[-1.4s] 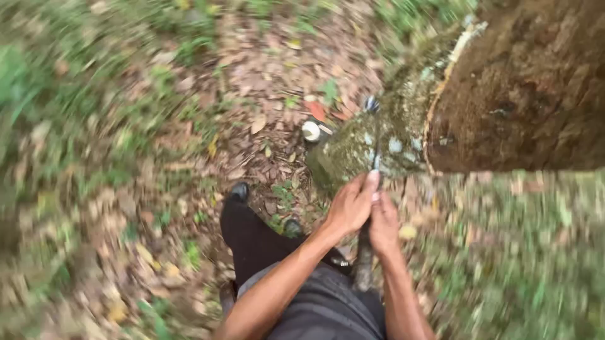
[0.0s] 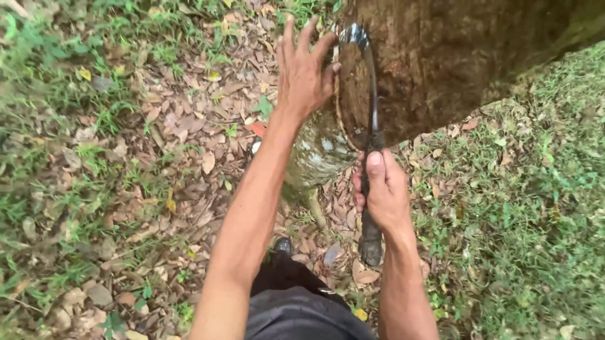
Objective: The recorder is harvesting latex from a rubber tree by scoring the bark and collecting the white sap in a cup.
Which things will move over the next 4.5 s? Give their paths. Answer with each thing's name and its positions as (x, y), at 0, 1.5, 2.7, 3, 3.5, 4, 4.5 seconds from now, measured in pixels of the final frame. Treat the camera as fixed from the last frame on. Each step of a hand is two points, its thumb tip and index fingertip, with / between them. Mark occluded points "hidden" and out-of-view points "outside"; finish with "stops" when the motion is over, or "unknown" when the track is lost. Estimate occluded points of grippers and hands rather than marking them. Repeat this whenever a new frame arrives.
curved tapping knife: (374, 144) (367, 156) (314, 134) (345, 147) (347, 116) (350, 123) (351, 140)
long dried latex strip: (338, 104) (299, 98) (204, 184) hidden hidden hidden hidden
left hand: (327, 62)/(331, 31) (236, 77)/(241, 74) (105, 153)/(117, 149) (323, 149)/(321, 149) (374, 133)/(344, 126) (363, 131)/(354, 129) (375, 151)/(357, 150)
right hand: (373, 155)/(361, 163) (363, 175)/(354, 173) (295, 153)/(307, 153) (334, 167)/(365, 137) (326, 143)/(351, 112) (333, 158)/(347, 121) (333, 180)/(354, 139)

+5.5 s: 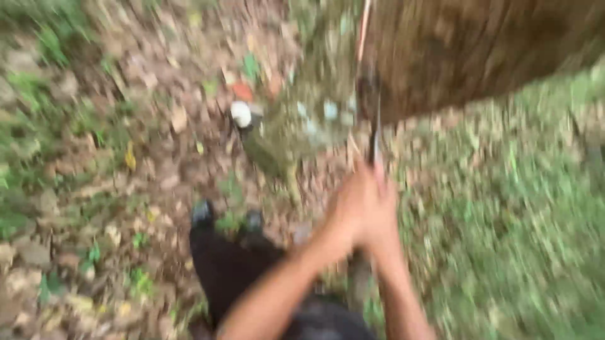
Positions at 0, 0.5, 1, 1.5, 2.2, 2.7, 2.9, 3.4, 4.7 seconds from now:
curved tapping knife: (372, 170) (380, 157) (389, 179) (398, 162) (431, 171) (460, 155) (437, 154) (432, 155) (413, 127)
long dried latex strip: hidden hidden hidden hidden (402, 160) (384, 137) (375, 160) (416, 172) (392, 129)
left hand: (393, 168)/(373, 166) (392, 167)/(371, 156) (402, 179)/(370, 165) (414, 173)/(399, 170) (447, 171)/(429, 169) (374, 144)/(370, 139) (358, 191)/(351, 183) (427, 193)/(408, 188) (432, 131)/(411, 133)
right hand: (363, 214)/(374, 187) (359, 188)/(381, 149) (377, 204)/(376, 181) (391, 198)/(389, 172) (434, 191)/(434, 171) (468, 176)/(467, 150) (445, 169)/(438, 144) (442, 172)/(430, 145) (418, 138)/(412, 128)

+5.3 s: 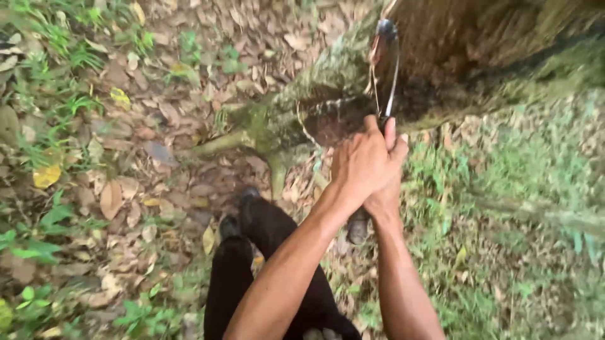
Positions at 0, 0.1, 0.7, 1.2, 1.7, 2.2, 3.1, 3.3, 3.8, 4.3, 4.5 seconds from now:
curved tapping knife: (384, 123) (381, 120) (370, 159) (381, 146) (383, 144) (384, 141) (392, 141) (383, 148) (362, 163) (371, 128) (347, 99)
long dried latex strip: (375, 94) (373, 95) (266, 156) (353, 124) (364, 120) (366, 117) (370, 115) (370, 121) (357, 130) (332, 122) (301, 156)
left hand: (399, 135)/(372, 130) (392, 128)/(379, 136) (175, 231)/(187, 229) (357, 177)/(340, 172) (391, 158)/(378, 157) (391, 156)/(378, 160) (388, 154)/(378, 157) (385, 159)/(376, 165) (365, 172)/(359, 187) (301, 161)/(301, 172) (278, 162)/(283, 175)
right hand: (351, 158)/(391, 123) (351, 183)/(385, 149) (369, 183)/(376, 156) (375, 171)/(392, 146) (388, 155)/(376, 165) (385, 158)/(373, 166) (375, 167)/(370, 168) (366, 160)/(361, 162) (357, 179)/(354, 176) (344, 154)/(365, 138) (331, 122)/(348, 113)

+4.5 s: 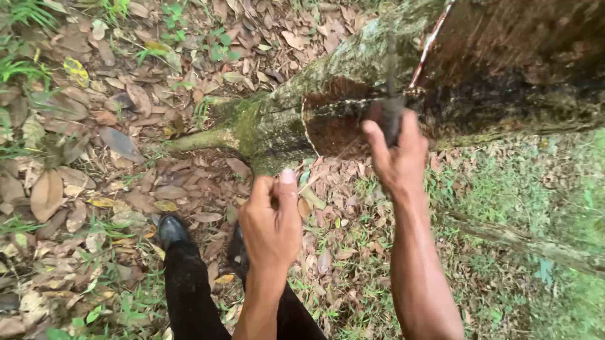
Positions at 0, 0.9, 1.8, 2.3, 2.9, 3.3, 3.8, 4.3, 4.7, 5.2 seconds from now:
curved tapping knife: (392, 99) (300, 142) (273, 138) (338, 227) (284, 155) (344, 181) (350, 183) (292, 149) (344, 171) (340, 164)
long dried latex strip: (321, 170) (232, 189) (222, 211) (320, 164) (209, 230) (228, 201) (252, 164) (226, 195) (299, 117) (274, 130)
short dried latex strip: (305, 127) (305, 127) (305, 127) (305, 127) (305, 127) (305, 127) (305, 127) (305, 127) (304, 129) (293, 118)
left hand: (291, 176)/(293, 195) (187, 205)/(190, 195) (156, 244)/(168, 247) (304, 136)/(323, 153) (193, 231)/(195, 233) (310, 117)/(305, 106) (228, 150)/(235, 145) (233, 193)/(226, 185) (295, 123)/(303, 116) (266, 128)/(269, 120)
right hand: (368, 128)/(388, 118) (285, 160)/(288, 161) (280, 157)/(289, 156) (324, 246)/(321, 256) (277, 164)/(282, 161) (322, 198)/(321, 207) (326, 199)/(326, 204) (281, 152)/(288, 145) (322, 185)/(321, 192) (318, 182)/(317, 189)

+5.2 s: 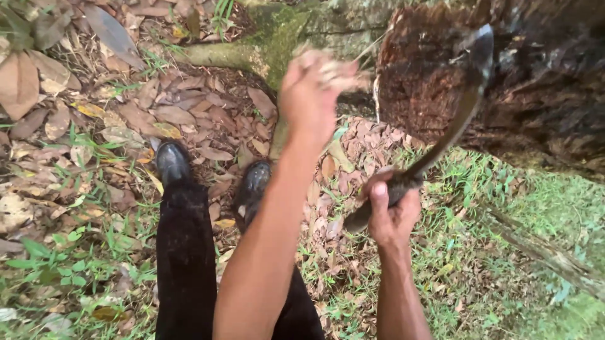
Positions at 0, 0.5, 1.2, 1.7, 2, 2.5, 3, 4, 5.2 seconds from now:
curved tapping knife: (427, 161) (318, 150) (349, 131) (385, 128) (385, 118) (372, 162) (371, 157) (394, 148) (386, 154)
long dried latex strip: (326, 68) (207, 201) (214, 216) hidden hidden hidden hidden hidden hidden
short dried latex strip: (364, 55) (260, 203) (209, 223) hidden hidden hidden hidden hidden hidden
left hand: (313, 61)/(322, 48) (185, 190)/(189, 182) (184, 200)/(194, 216) (381, 140)/(363, 134) (382, 126)/(366, 120) (375, 168)/(362, 175) (369, 166)/(362, 163) (394, 159)/(388, 162) (388, 165)/(377, 169)
right hand: (380, 184)/(372, 188) (314, 170)/(319, 158) (338, 152)/(345, 143) (384, 141)/(368, 152) (372, 134)/(360, 141) (354, 182)/(367, 169) (355, 204)/(358, 199) (395, 159)/(381, 168) (382, 176)/(385, 171)

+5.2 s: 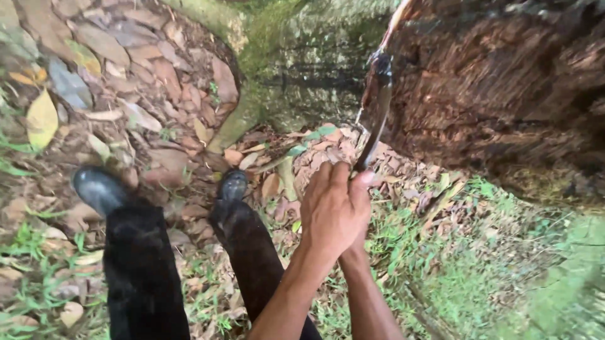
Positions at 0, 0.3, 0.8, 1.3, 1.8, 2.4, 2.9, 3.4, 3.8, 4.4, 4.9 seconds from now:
curved tapping knife: (360, 168) (378, 173) (377, 163) (369, 200) (372, 162) (380, 187) (399, 175) (408, 153) (394, 146) (415, 147) (427, 126)
left hand: (368, 171)/(350, 179) (390, 185)/(370, 171) (385, 193)/(378, 190) (374, 225)/(362, 216) (371, 183)/(359, 166) (381, 202)/(375, 196) (409, 196)/(402, 189) (413, 174)/(404, 170) (410, 172)/(404, 166) (423, 168)/(414, 161) (433, 141)/(428, 137)
right hand: (344, 199)/(347, 196) (347, 192)/(348, 188) (366, 216)/(365, 212) (354, 240)/(349, 231) (360, 202)/(351, 202) (367, 200)/(357, 204) (398, 178)/(398, 179) (397, 158)/(398, 157) (393, 148)/(394, 144) (412, 157)/(415, 138) (423, 127)/(424, 121)

